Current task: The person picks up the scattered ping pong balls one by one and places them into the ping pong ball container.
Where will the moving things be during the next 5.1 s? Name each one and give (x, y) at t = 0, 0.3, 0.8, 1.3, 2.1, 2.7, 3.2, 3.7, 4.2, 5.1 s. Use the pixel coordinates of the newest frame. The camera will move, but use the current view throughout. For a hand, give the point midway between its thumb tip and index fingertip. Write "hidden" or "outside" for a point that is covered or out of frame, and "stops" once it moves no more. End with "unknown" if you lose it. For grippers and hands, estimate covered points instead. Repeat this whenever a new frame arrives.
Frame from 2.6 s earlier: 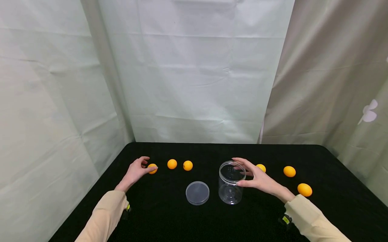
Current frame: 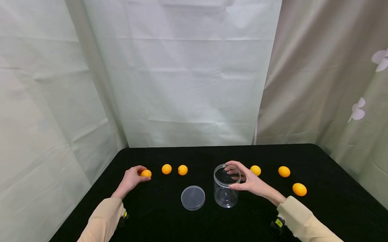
orange ping pong ball: (146, 175) (148, 173) (150, 172) (156, 169) (162, 168) (167, 166) (174, 166) (178, 165) (184, 165) (193, 164)
left hand: (140, 174) (143, 172) (145, 171) (150, 168) (157, 167) (162, 166) (169, 166) (174, 166) (179, 167) (189, 165)

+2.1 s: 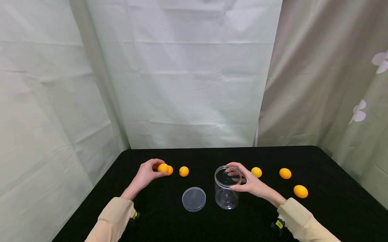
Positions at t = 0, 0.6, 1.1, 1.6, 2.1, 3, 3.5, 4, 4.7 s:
orange ping pong ball: (163, 169) (168, 167) (175, 167) (179, 166) (185, 166) (194, 166) (198, 165) (203, 165) (207, 163)
left hand: (158, 168) (163, 167) (170, 167) (175, 167) (180, 168) (190, 166) (194, 166) (200, 165) (203, 164)

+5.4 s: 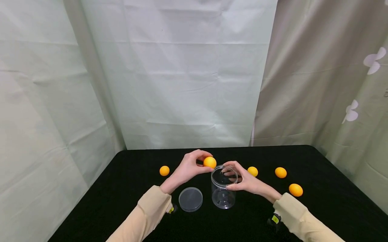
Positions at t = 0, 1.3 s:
orange ping pong ball: (210, 163) (222, 169)
left hand: (206, 163) (219, 169)

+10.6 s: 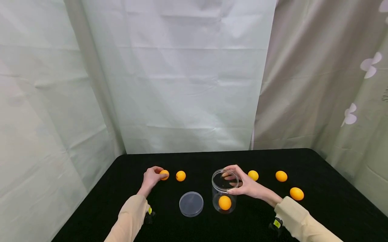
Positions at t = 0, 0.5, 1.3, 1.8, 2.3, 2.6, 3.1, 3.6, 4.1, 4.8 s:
orange ping pong ball: (164, 175) (164, 173) (164, 172) (166, 171) (169, 169) (170, 168) (174, 166) (177, 165) (179, 164) (183, 163)
left hand: (157, 173) (157, 171) (158, 170) (159, 169) (162, 167) (163, 166) (168, 164) (171, 163) (173, 162) (177, 161)

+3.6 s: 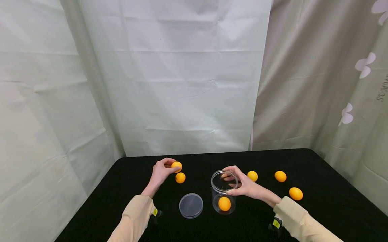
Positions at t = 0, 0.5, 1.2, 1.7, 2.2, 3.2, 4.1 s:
orange ping pong ball: (176, 167) (179, 166) (183, 165) (186, 163) (191, 163) (203, 163) (214, 166)
left hand: (170, 165) (173, 164) (177, 163) (180, 161) (185, 161) (197, 161) (209, 164)

